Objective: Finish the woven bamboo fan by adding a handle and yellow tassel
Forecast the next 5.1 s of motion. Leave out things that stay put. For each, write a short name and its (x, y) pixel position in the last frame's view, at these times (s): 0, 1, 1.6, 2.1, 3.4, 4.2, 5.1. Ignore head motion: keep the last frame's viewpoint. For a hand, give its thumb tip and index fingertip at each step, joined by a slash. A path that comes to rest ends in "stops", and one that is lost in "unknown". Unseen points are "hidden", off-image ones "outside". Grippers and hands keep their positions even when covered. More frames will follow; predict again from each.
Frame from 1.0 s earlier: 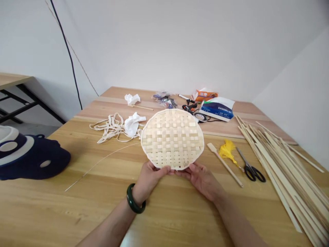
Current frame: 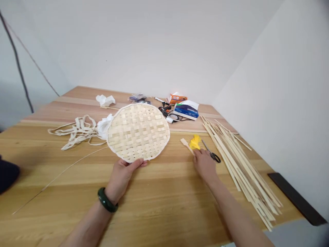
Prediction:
round woven bamboo fan face: (138, 132) (124, 126) (130, 128) (129, 125) (129, 117) (128, 128) (127, 130)
flat wooden fan handle: (192, 151) (224, 138) (145, 181) (141, 182) (144, 177) (142, 180) (143, 181)
left hand: (146, 158)/(144, 156) (135, 151)/(133, 149) (138, 153)/(137, 151) (137, 154)/(136, 151) (134, 151)/(136, 142) (135, 153)/(134, 141) (135, 151)/(133, 139)
right hand: (196, 156)/(194, 155) (214, 143)/(213, 140) (146, 179)/(145, 182) (142, 180)/(141, 183) (147, 178)/(142, 178) (145, 178)/(141, 183) (146, 178)/(143, 184)

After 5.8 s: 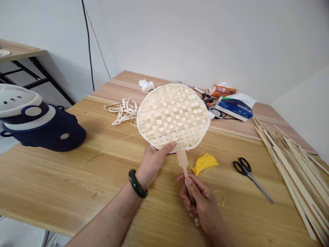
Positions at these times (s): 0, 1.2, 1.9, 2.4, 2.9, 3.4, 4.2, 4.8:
round woven bamboo fan face: (173, 118) (177, 117) (178, 113) (177, 115) (177, 112) (186, 112) (182, 116) (179, 121)
left hand: (178, 141)/(173, 128) (178, 140)/(173, 126) (183, 146)/(177, 130) (183, 146)/(181, 134) (180, 144)/(175, 127) (181, 146)/(174, 127) (182, 146)/(182, 140) (176, 141)/(165, 122)
right hand: (185, 176)/(177, 182) (184, 178)/(176, 183) (186, 178)/(178, 181) (186, 178)/(179, 185) (186, 179)/(177, 171) (189, 187)/(175, 185) (186, 175)/(176, 178) (185, 178)/(177, 183)

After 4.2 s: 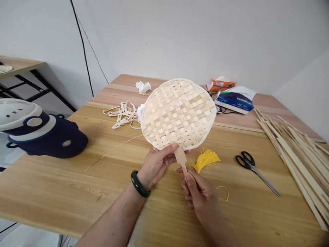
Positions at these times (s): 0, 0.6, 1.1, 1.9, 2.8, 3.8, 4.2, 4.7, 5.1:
round woven bamboo fan face: (178, 115) (176, 120) (178, 123) (183, 124) (175, 121) (178, 124) (181, 125) (181, 122) (186, 121)
left hand: (179, 144)/(180, 138) (174, 140)/(163, 122) (175, 142)/(170, 126) (178, 143)/(183, 147) (173, 139)/(167, 128) (179, 142)/(178, 136) (172, 137)/(179, 137) (176, 141)/(175, 129) (186, 150)/(188, 148)
right hand: (186, 173)/(177, 176) (186, 176)/(178, 181) (183, 175)/(176, 178) (184, 177)/(174, 178) (180, 179)/(173, 183) (184, 175)/(178, 180) (186, 174)/(179, 176) (186, 177)/(177, 177) (189, 175)/(180, 177)

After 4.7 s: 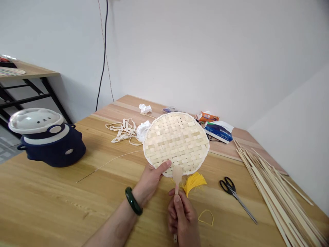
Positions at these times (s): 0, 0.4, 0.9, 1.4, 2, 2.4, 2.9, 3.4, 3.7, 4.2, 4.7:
round woven bamboo fan face: (176, 144) (180, 144) (186, 136) (189, 134) (192, 138) (198, 140) (195, 141) (198, 142) (197, 144) (200, 144) (195, 140)
flat wooden fan handle: (177, 196) (180, 195) (174, 190) (180, 166) (179, 162) (183, 166) (183, 168) (180, 167) (182, 167) (181, 169) (179, 166)
left hand: (171, 160)/(170, 150) (179, 168)/(180, 167) (184, 171)/(185, 181) (187, 163)/(182, 175) (184, 160)/(181, 174) (187, 164)/(187, 177) (187, 166)/(182, 181) (185, 165)/(181, 179) (186, 165)/(182, 180) (186, 167)/(182, 181) (183, 163)/(182, 177)
right hand: (177, 194)/(168, 196) (179, 192)/(170, 196) (205, 167)/(196, 160) (200, 154)/(193, 150) (190, 155)/(188, 156) (196, 156)/(196, 159) (193, 156)/(192, 165) (192, 158)/(193, 160) (194, 156)/(195, 158) (193, 160)/(195, 157) (193, 158)/(189, 160)

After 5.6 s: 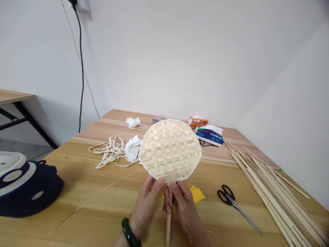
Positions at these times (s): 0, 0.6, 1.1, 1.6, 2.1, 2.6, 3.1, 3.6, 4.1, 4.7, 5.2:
round woven bamboo fan face: (170, 151) (145, 153) (146, 154) (151, 153) (149, 152) (143, 152) (160, 146) (168, 152) (176, 155) (177, 158) (177, 157)
flat wooden fan handle: (170, 206) (158, 206) (159, 204) (161, 197) (162, 200) (163, 202) (166, 197) (162, 202) (161, 210) (157, 220) (158, 212)
left hand: (165, 177)/(168, 174) (146, 164)/(142, 156) (147, 165)/(139, 156) (152, 167)/(151, 166) (154, 169)/(152, 176) (152, 173)/(150, 183) (162, 175)/(159, 178) (167, 179)/(168, 176) (175, 182)/(175, 198) (171, 181)/(170, 196) (172, 181)/(171, 198)
right hand: (172, 182)/(168, 196) (156, 195)/(150, 205) (155, 193)/(152, 205) (160, 190)/(155, 201) (160, 191)/(156, 203) (161, 192)/(157, 201) (164, 188)/(159, 196) (180, 177)/(174, 174) (186, 173)/(185, 173) (180, 177)/(181, 183) (181, 177)/(181, 185)

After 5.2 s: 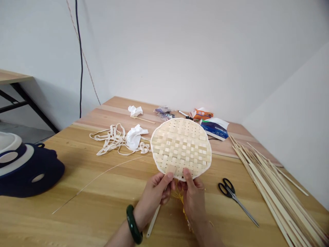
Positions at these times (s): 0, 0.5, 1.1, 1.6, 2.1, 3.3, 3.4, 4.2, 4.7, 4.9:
round woven bamboo fan face: (181, 149) (167, 137) (165, 137) (155, 142) (159, 142) (152, 145) (151, 146) (152, 150) (155, 146) (173, 142)
flat wooden fan handle: (159, 202) (157, 192) (161, 194) (165, 193) (168, 191) (174, 183) (175, 183) (177, 183) (177, 195) (177, 191)
left hand: (175, 173)/(172, 188) (163, 165)/(162, 177) (156, 160)/(163, 169) (160, 164)/(157, 179) (157, 162)/(155, 182) (166, 171)/(163, 186) (167, 172)/(163, 186) (170, 173)/(165, 187) (166, 168)/(160, 184) (159, 160)/(166, 169)
right hand: (184, 168)/(183, 176) (168, 177)/(162, 176) (159, 185)/(153, 185) (161, 181)/(158, 191) (165, 179)/(161, 186) (170, 175)/(171, 188) (171, 175)/(172, 189) (171, 175)/(174, 188) (169, 173)/(169, 187) (173, 172)/(169, 182)

